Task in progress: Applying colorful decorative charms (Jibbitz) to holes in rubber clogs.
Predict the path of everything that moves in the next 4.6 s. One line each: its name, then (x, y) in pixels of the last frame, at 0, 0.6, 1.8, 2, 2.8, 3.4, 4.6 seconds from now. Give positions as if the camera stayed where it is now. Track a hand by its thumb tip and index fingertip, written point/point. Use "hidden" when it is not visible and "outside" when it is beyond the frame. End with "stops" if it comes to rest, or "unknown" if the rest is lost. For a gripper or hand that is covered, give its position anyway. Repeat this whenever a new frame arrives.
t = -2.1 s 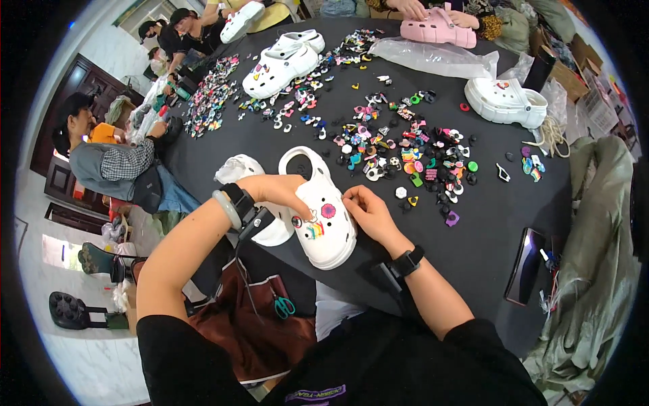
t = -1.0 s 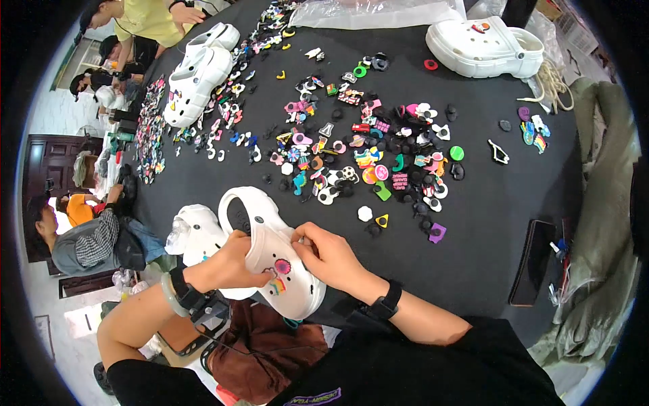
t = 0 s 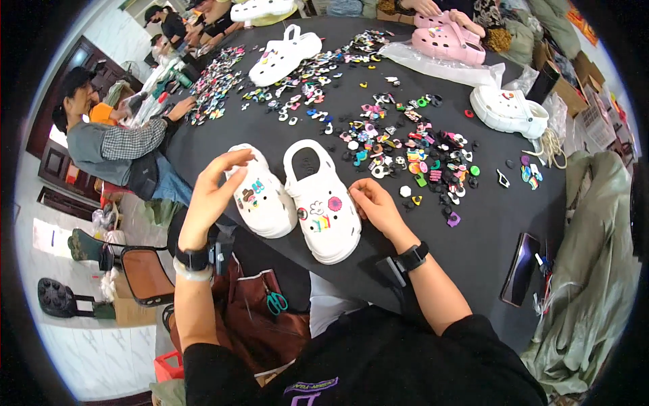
white clog with rainbow charm: (323, 205) (323, 205) (320, 199) (295, 175) (213, 155) (226, 153) (226, 153)
white clog with blue and brown charms: (262, 196) (263, 195) (277, 227) (267, 218) (181, 142) (198, 141) (198, 141)
left hand: (248, 172)/(253, 156) (247, 168)/(243, 160) (278, 201)/(287, 187) (255, 185)/(261, 172) (186, 148)/(190, 144) (291, 203)/(285, 188) (298, 205)/(290, 192)
right hand: (352, 192)/(351, 191) (358, 188)/(355, 191) (353, 190)/(351, 190) (356, 190)/(354, 190) (340, 194)/(339, 194) (431, 220)/(406, 225) (589, 266)/(592, 253)

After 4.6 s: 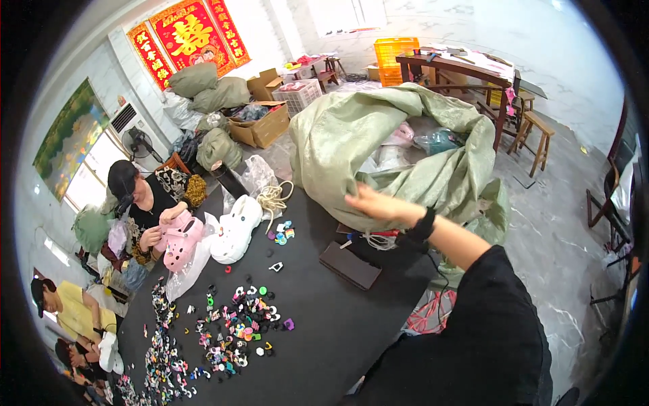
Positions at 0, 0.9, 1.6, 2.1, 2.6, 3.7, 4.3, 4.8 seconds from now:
pair of pink clogs with bear charms: hidden hidden (442, 118) (425, 108) (275, 379) (260, 399) (250, 400) (250, 400)
clear plastic shoe bag: hidden hidden (439, 116) (408, 109) (275, 392) (269, 403) outside outside
right hand: (348, 197)/(347, 182) (398, 129)/(391, 132) (460, 129)/(457, 118) (511, 127)/(504, 115) (250, 347)/(226, 335) (299, 382)/(272, 363) (285, 387)/(253, 379) outside

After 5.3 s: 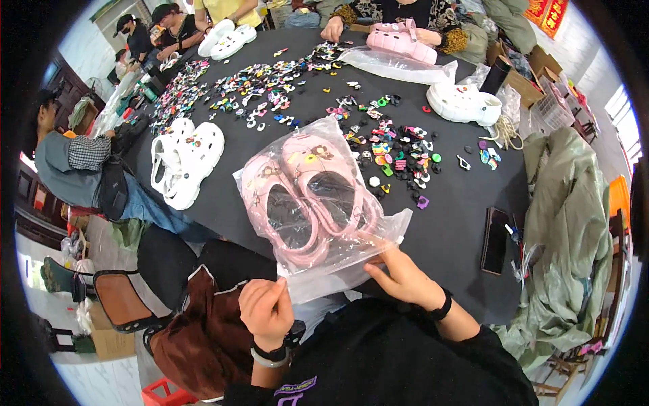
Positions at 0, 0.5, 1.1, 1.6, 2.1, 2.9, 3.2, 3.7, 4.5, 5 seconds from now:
pair of pink clogs with bear charms: (307, 193) (307, 193) (307, 193) (307, 193) (305, 186) (308, 283) (328, 284) (321, 288) (358, 252) (351, 254)
clear plastic shoe bag: (316, 211) (317, 211) (315, 214) (310, 210) (314, 199) (307, 267) (314, 267) (309, 277) (338, 250) (325, 250)
left hand: (281, 283)/(282, 281) (299, 294)/(290, 280) (288, 304)/(275, 283) (287, 282)/(285, 270) (335, 284)/(334, 266) unknown
right hand: (369, 270)/(362, 242) (395, 242)/(400, 252) (431, 224)/(436, 241) (346, 300)/(331, 275) (297, 204)/(294, 184) (360, 312)/(332, 307) (362, 322)/(344, 308) (359, 327)/(337, 320) (388, 283)/(362, 270) (420, 294)/(399, 285)

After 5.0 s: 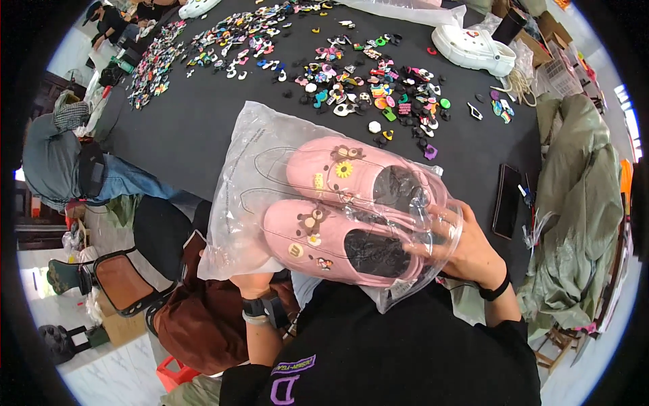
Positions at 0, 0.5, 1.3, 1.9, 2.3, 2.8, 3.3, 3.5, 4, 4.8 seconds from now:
pair of pink clogs with bear charms: (350, 211) (358, 211) (385, 228) (386, 228) (386, 220) (380, 227) (374, 222) (373, 225) (383, 215) (413, 208)
clear plastic shoe bag: (319, 208) (331, 205) (354, 212) (321, 208) (322, 201) (322, 207) (270, 188) (270, 184) (287, 157) (185, 200)
left hand: (267, 241)/(253, 215) (246, 237)/(254, 215) (286, 249)/(283, 233) (254, 257)/(248, 239) (248, 240)/(261, 221) (281, 242)/(301, 229) (228, 215)/(247, 202) (220, 211)/(238, 199) (253, 209)/(252, 178) (167, 229)/(179, 203)
right hand: (428, 259)/(405, 249) (434, 267)/(422, 263) (460, 289)/(451, 279) (480, 285)/(471, 282) (447, 268)/(444, 259) (437, 283)/(439, 276) (451, 271)/(458, 267) (445, 266)/(454, 263) (440, 250)/(442, 246) (469, 255)/(473, 252)

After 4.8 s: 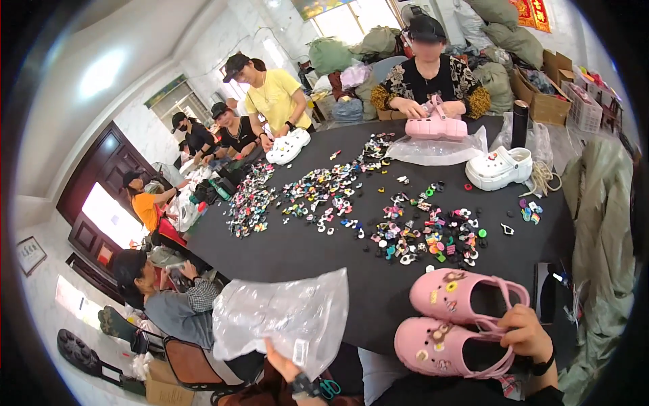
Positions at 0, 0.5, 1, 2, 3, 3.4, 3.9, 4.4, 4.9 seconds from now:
pair of pink clogs with bear charms: (458, 324) (372, 284) (363, 278) stops
clear plastic shoe bag: (284, 320) (270, 358) (276, 355) (283, 363) (257, 375) (274, 352) (347, 325) (371, 309) (362, 314)
left hand: (266, 337)/(278, 321) (257, 372)/(267, 354) (263, 371)/(273, 358) (270, 377)/(279, 361) (259, 394)/(253, 381) (272, 379)/(266, 369) (282, 355)/(291, 343) (340, 330)/(335, 323) (315, 348)/(313, 343)
right hand: (503, 348)/(504, 345) (411, 291)/(411, 290) (394, 296)/(385, 291) (356, 251)/(357, 250) (353, 350)/(342, 328) (330, 355)/(323, 337) (408, 307)/(403, 304) (411, 296)/(412, 304) (423, 292)/(417, 297)

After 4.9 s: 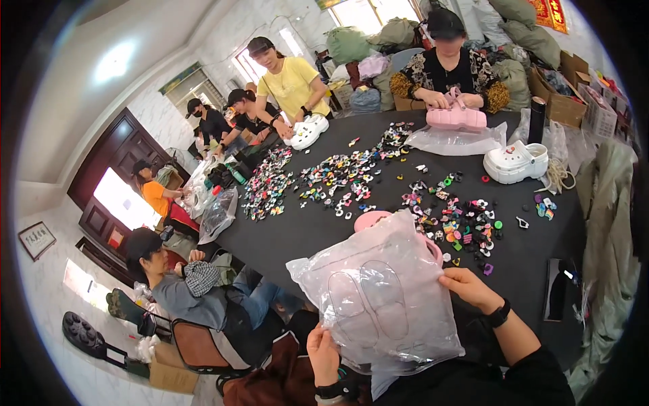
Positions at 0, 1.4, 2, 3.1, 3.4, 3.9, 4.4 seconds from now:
clear plastic shoe bag: (377, 299) (364, 330) (388, 331) (411, 329) (433, 347) (418, 389) (357, 356)
left hand: (328, 332)/(325, 327) (303, 364)/(305, 359) (326, 397)/(320, 375) (329, 349)/(310, 334) (363, 374)/(349, 335) (411, 395)/(429, 359) (357, 364)/(344, 362)
right hand: (440, 280)/(434, 285) (424, 340)/(418, 337) (463, 320)/(469, 312) (479, 308)/(484, 257) (496, 359)/(490, 297) (421, 383)/(402, 379) (409, 378)/(394, 347)

